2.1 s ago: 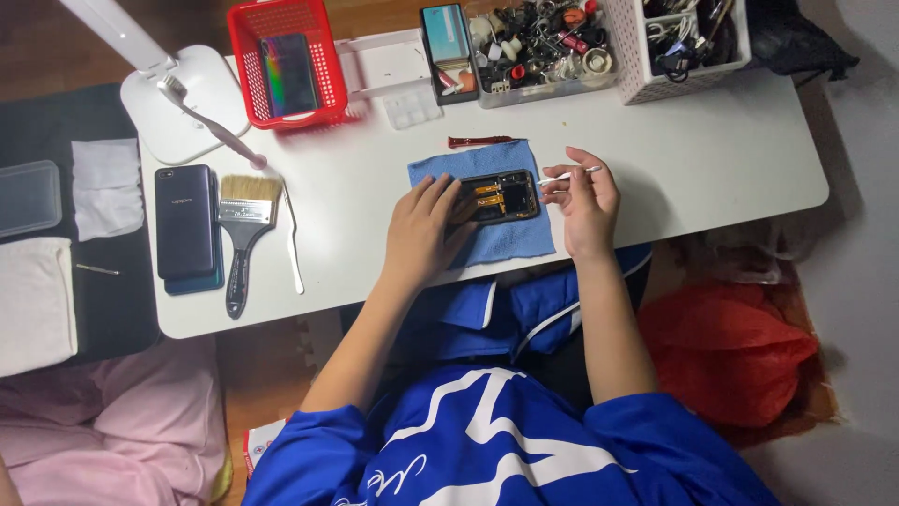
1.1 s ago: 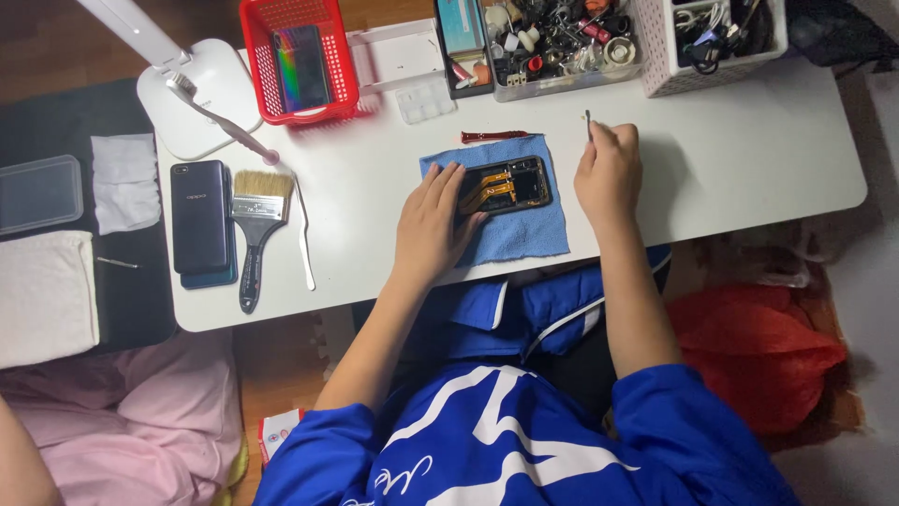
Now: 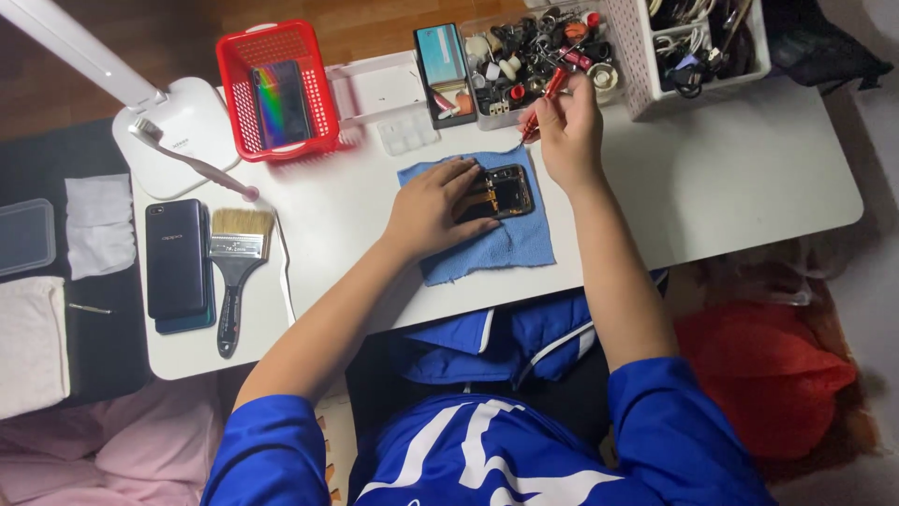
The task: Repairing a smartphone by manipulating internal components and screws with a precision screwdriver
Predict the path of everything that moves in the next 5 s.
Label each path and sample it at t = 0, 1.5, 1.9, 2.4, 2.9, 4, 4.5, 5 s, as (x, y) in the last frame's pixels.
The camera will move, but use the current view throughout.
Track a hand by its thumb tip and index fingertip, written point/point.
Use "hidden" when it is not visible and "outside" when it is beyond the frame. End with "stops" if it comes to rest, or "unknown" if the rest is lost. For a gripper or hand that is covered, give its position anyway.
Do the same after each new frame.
red precision screwdriver: (542, 104) (527, 126) stops
right hand: (539, 98)/(550, 93) (525, 117)/(520, 90) (511, 120)/(519, 98) (514, 120)/(515, 99) (516, 119)/(516, 94) (511, 118)/(526, 87) (516, 117)/(528, 91) (522, 117)/(529, 91)

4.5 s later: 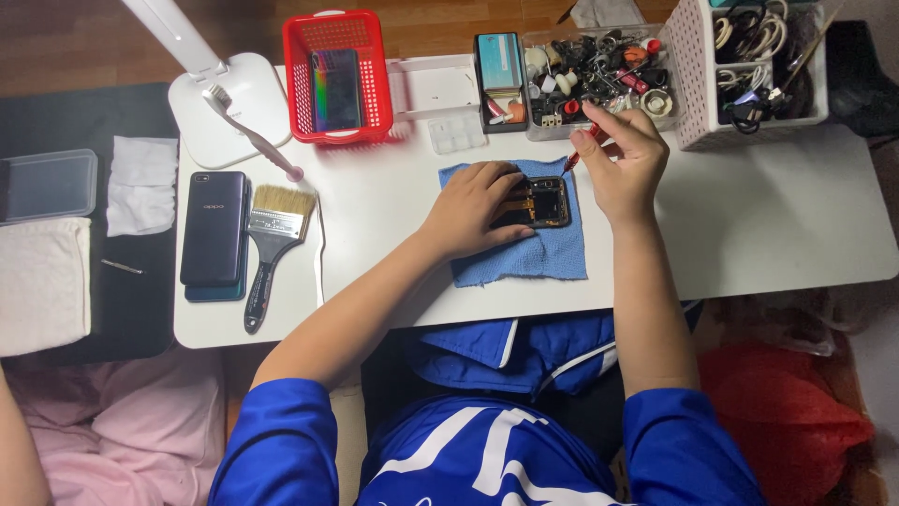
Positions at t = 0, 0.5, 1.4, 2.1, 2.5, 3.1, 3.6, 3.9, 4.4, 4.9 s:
right hand: (575, 130)/(591, 105) (581, 131)/(592, 106) (574, 131)/(579, 108) (578, 129)/(585, 107) (593, 124)/(589, 100) (592, 125)/(592, 98) (589, 128)/(590, 95) (570, 132)/(582, 103) (582, 128)/(588, 97) (594, 125)/(592, 96)

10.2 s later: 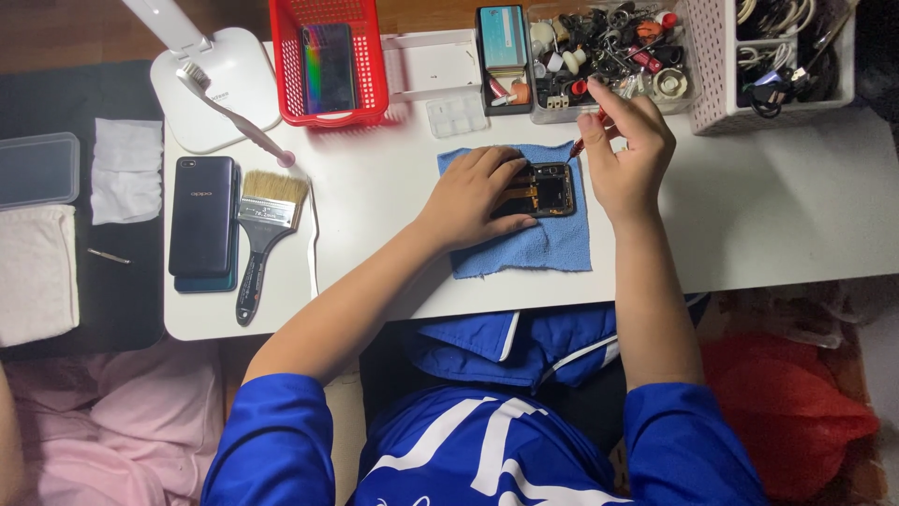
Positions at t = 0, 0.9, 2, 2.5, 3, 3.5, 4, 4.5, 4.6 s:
right hand: (587, 111)/(593, 83) (589, 110)/(599, 80) (594, 110)/(604, 81) (591, 110)/(599, 81) (589, 110)/(600, 81) (584, 113)/(597, 80) (581, 117)/(596, 79) (588, 118)/(604, 75) (594, 117)/(611, 74)

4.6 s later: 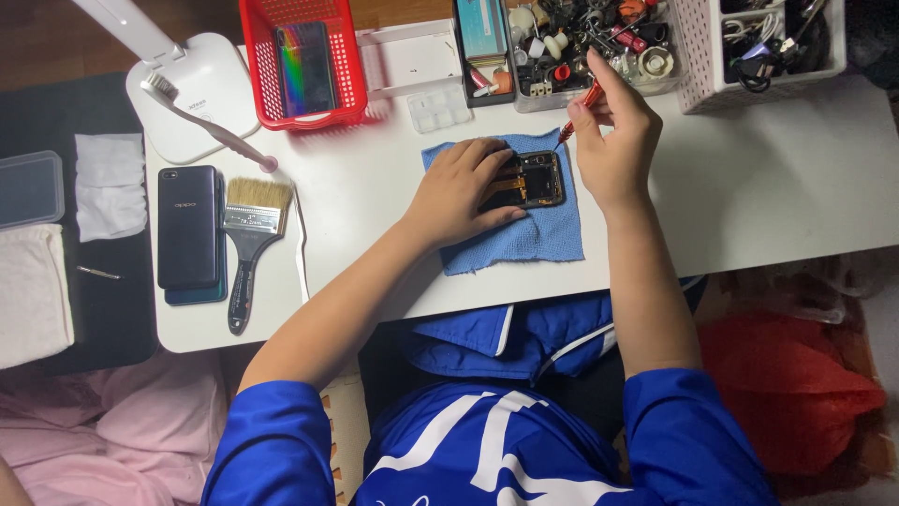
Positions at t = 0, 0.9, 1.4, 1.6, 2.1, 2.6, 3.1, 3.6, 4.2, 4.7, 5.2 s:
red precision screwdriver: (580, 111) (557, 113) (552, 116) (554, 115) (553, 117) (553, 115) (503, 137) (494, 140) (500, 134) (523, 120) (530, 120)
small clear plastic compartment box: (440, 108) (440, 108) (441, 110) (441, 109) (443, 117) (441, 115) (450, 120) (460, 126) (461, 127) (441, 112) (436, 107)
left hand: (524, 214)/(511, 153) (464, 141)/(457, 113) (429, 129)/(425, 120) (429, 126)/(428, 113) (425, 112)/(417, 119) (421, 105)/(419, 105) (436, 113)/(431, 115) (447, 124)/(442, 125) (447, 125)/(444, 123) (419, 107)/(417, 107) (397, 116)/(413, 92)
right hand: (576, 102)/(590, 57) (559, 101)/(577, 95) (553, 102)/(570, 99) (553, 102)/(570, 97) (553, 104)/(569, 97) (555, 101)/(572, 95) (509, 132)/(533, 129) (498, 138)/(519, 135) (506, 130)/(527, 128) (530, 113)/(550, 116) (539, 109)/(560, 110)

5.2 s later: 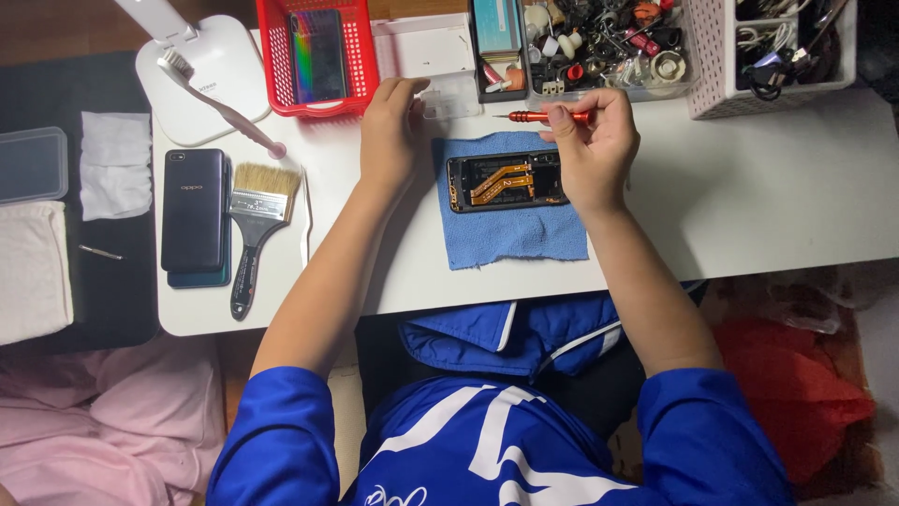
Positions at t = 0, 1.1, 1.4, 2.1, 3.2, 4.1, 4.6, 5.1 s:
red precision screwdriver: (545, 117) (575, 122) (559, 125) (553, 129) (544, 119) stops
left hand: (410, 108)/(427, 84) (499, 206)/(496, 147) (500, 202)/(498, 153) (501, 204)/(499, 159) (502, 206)/(501, 161) stops
right hand: (555, 107)/(575, 108) (594, 100)/(582, 85) (577, 106)/(570, 97) (570, 110)/(562, 102) (549, 111)/(548, 75) (561, 106)/(565, 72) (557, 115)/(555, 78) (559, 111)/(558, 77)

